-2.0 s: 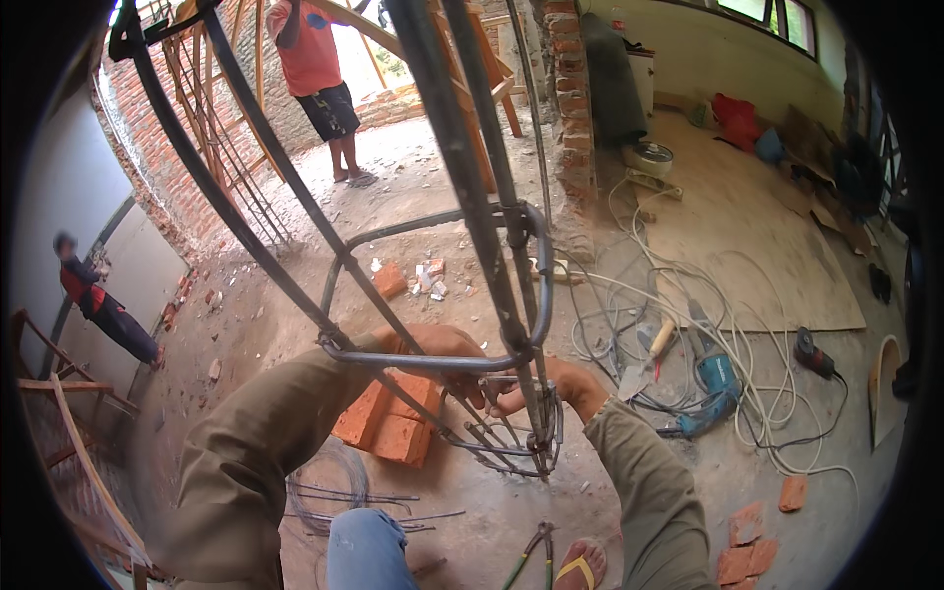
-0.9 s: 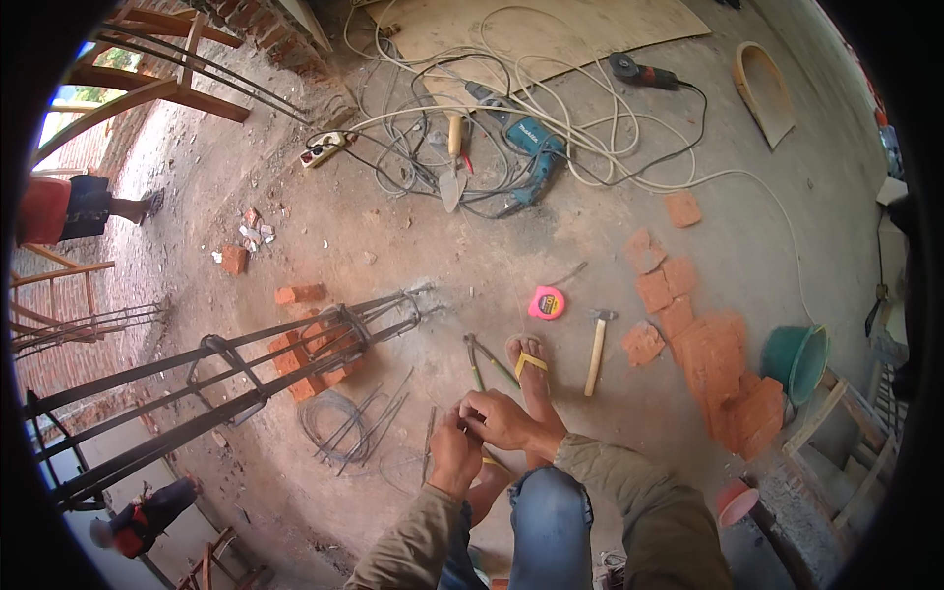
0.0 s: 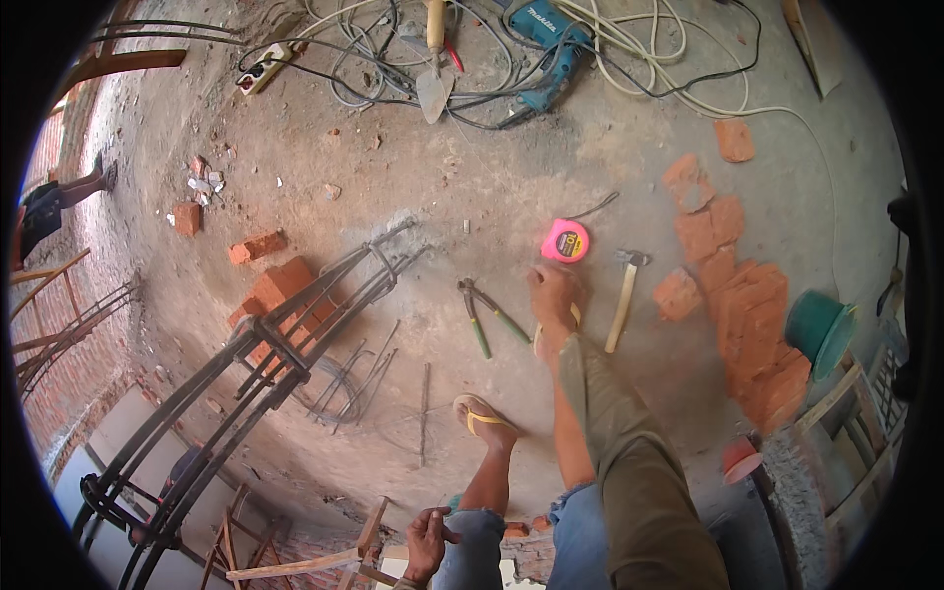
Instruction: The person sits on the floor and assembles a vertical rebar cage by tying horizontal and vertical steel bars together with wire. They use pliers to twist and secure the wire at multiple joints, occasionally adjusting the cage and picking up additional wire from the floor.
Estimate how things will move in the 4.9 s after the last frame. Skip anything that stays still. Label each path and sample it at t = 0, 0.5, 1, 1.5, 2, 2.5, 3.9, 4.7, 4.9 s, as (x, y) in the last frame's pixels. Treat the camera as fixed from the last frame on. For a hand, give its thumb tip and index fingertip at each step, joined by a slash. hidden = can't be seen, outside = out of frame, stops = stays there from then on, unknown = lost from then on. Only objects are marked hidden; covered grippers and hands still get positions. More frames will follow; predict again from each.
green-handled pliers: (482, 310) (478, 305) (571, 531) (700, 508) outside hidden hidden (68, 278) (84, 270)
left hand: (435, 513)/(449, 513) (430, 537)/(419, 523) (396, 556)/(403, 553) (489, 573)/(505, 556) (578, 585)/(581, 557) unknown
right hand: (535, 271)/(543, 269) (491, 314)/(495, 311) (590, 506)/(593, 485) (673, 522)/(668, 495) outside/(693, 543) unknown

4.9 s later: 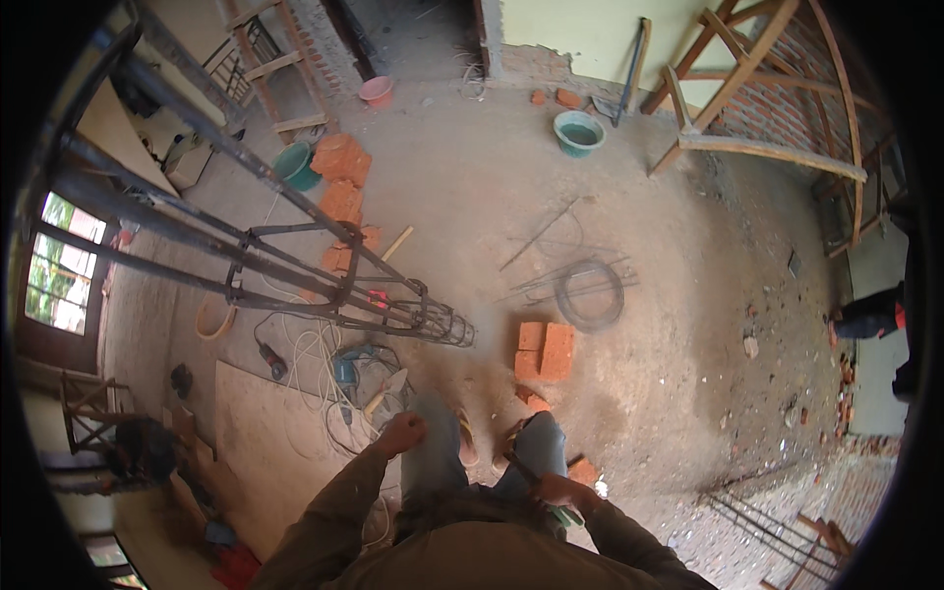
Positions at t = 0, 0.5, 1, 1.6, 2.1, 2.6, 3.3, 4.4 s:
green-handled pliers: (531, 479) (515, 378) (514, 367) (501, 364) (498, 353) (482, 337) (468, 335) (434, 333)
left hand: (425, 426)/(422, 429) (443, 365)/(440, 357) (453, 336)/(447, 319) (454, 328)/(456, 326) (453, 325)/(456, 329) (455, 324)/(458, 325) (457, 324)/(458, 313) (457, 325)/(461, 321)
right hand: (525, 491)/(530, 498) (507, 390)/(511, 390) (505, 376)/(505, 380) (490, 368)/(491, 370) (488, 355)/(489, 354) (473, 338)/(474, 336) (464, 333)/(466, 331) (439, 340)/(442, 320)

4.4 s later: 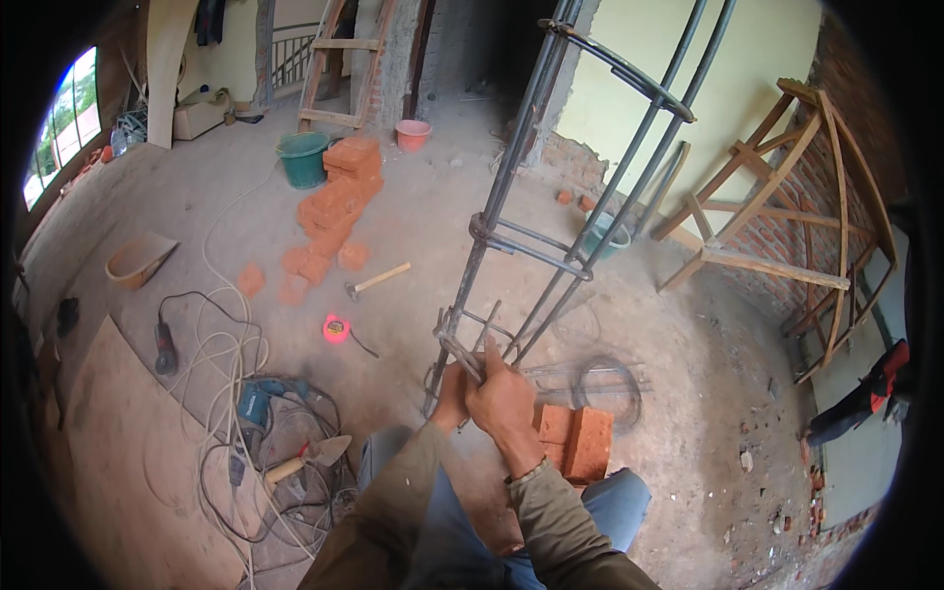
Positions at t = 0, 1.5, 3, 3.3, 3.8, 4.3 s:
green-handled pliers: (466, 360) (524, 391) (503, 391) (501, 435) (501, 451) (511, 435)
right hand: (474, 373)/(487, 341) (506, 385)/(507, 383) (494, 379)/(485, 378) (488, 422)/(494, 407) (499, 481)/(506, 456) (513, 461)/(523, 427)

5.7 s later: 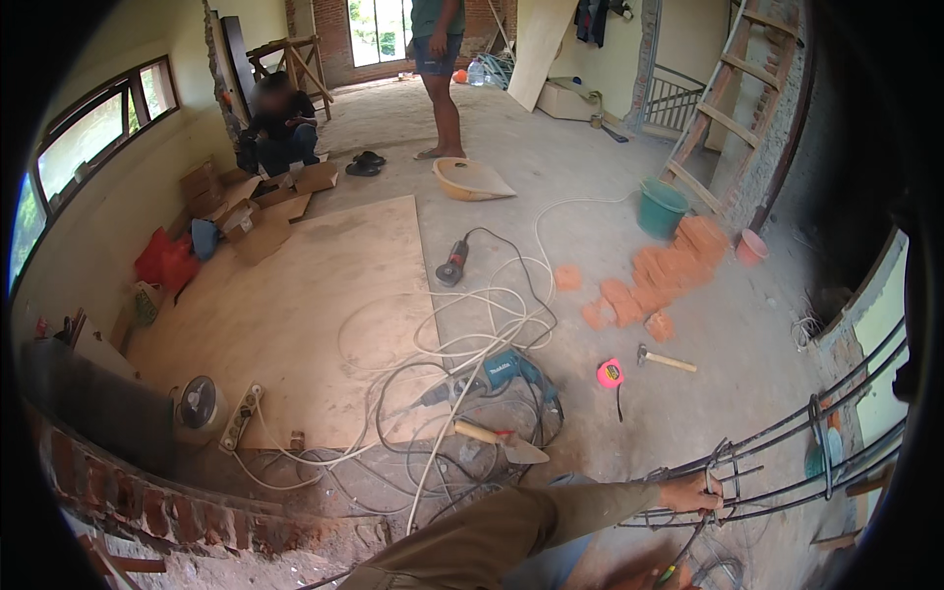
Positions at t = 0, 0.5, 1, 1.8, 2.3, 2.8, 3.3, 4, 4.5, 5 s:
green-handled pliers: (679, 560) (676, 550) (686, 549) (687, 539) (687, 544) (652, 565) (663, 553) (654, 556) (664, 554) (673, 559)
left hand: (721, 506)/(710, 510) (721, 504)/(713, 510) (723, 500)/(711, 509) (723, 500)/(716, 506) (723, 504)/(713, 509) (713, 505)/(706, 511) (708, 497)/(704, 507) stops
right hand: (657, 570)/(672, 565) (656, 577)/(665, 556) (659, 574)/(675, 567) (663, 576)/(670, 566) (656, 573)/(653, 557) (642, 577)/(641, 564) (644, 573)/(648, 546) (617, 581)/(643, 552) (627, 578)/(655, 546) (627, 576)/(642, 573)

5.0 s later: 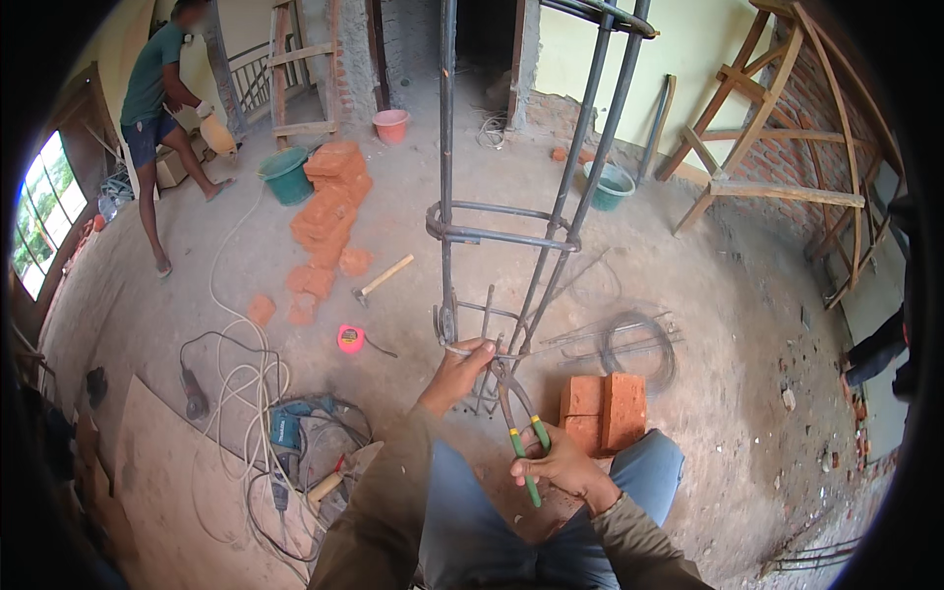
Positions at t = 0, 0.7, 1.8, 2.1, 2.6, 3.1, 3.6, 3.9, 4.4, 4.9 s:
green-handled pliers: (521, 425) (515, 431) (504, 424) (509, 433) (518, 432) (519, 434) (518, 469) (513, 478) stops
left hand: (488, 347)/(501, 352) (489, 344)/(505, 350) (485, 345)/(501, 351) (484, 343)/(499, 350) (486, 343)/(502, 347) (478, 343)/(495, 342) (414, 348)/(413, 339) (459, 277)/(443, 237) (445, 254)/(455, 228) (437, 252)/(447, 227)
right hand: (511, 469)/(524, 449) (507, 458)/(516, 437) (496, 464)/(524, 432) (531, 444)/(498, 432) (535, 446)/(513, 442) (518, 459)/(497, 428) (509, 484)/(522, 475) (534, 406)/(547, 386) (513, 316)/(524, 265) (516, 318)/(529, 263)

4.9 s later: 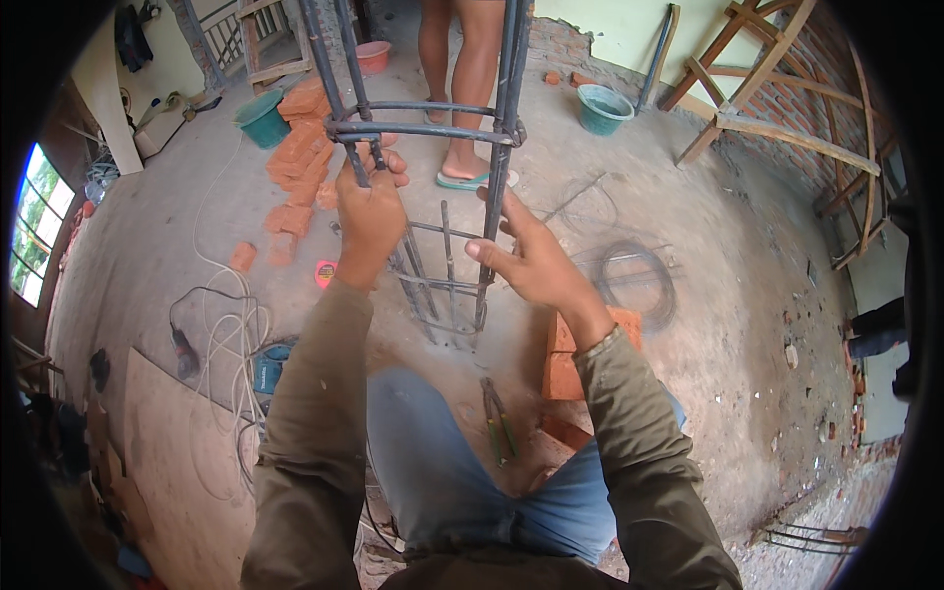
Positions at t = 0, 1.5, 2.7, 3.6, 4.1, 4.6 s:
green-handled pliers: (497, 420) (497, 420) (497, 420) (485, 419) (571, 380) (677, 319)
coil of tie wire: (634, 288) (634, 288) (669, 278) (650, 280) (645, 275) (637, 274)
left hand: (381, 169)/(392, 141) (288, 184)/(300, 159) (565, 368)/(561, 334) (558, 321)/(562, 316) (572, 353)/(576, 343) (574, 364)/(583, 352)
right hand: (477, 240)/(491, 176) (619, 292)/(625, 288) (633, 315)/(635, 313) (495, 430)/(503, 430) (504, 442)/(493, 432) (683, 345)/(677, 329)

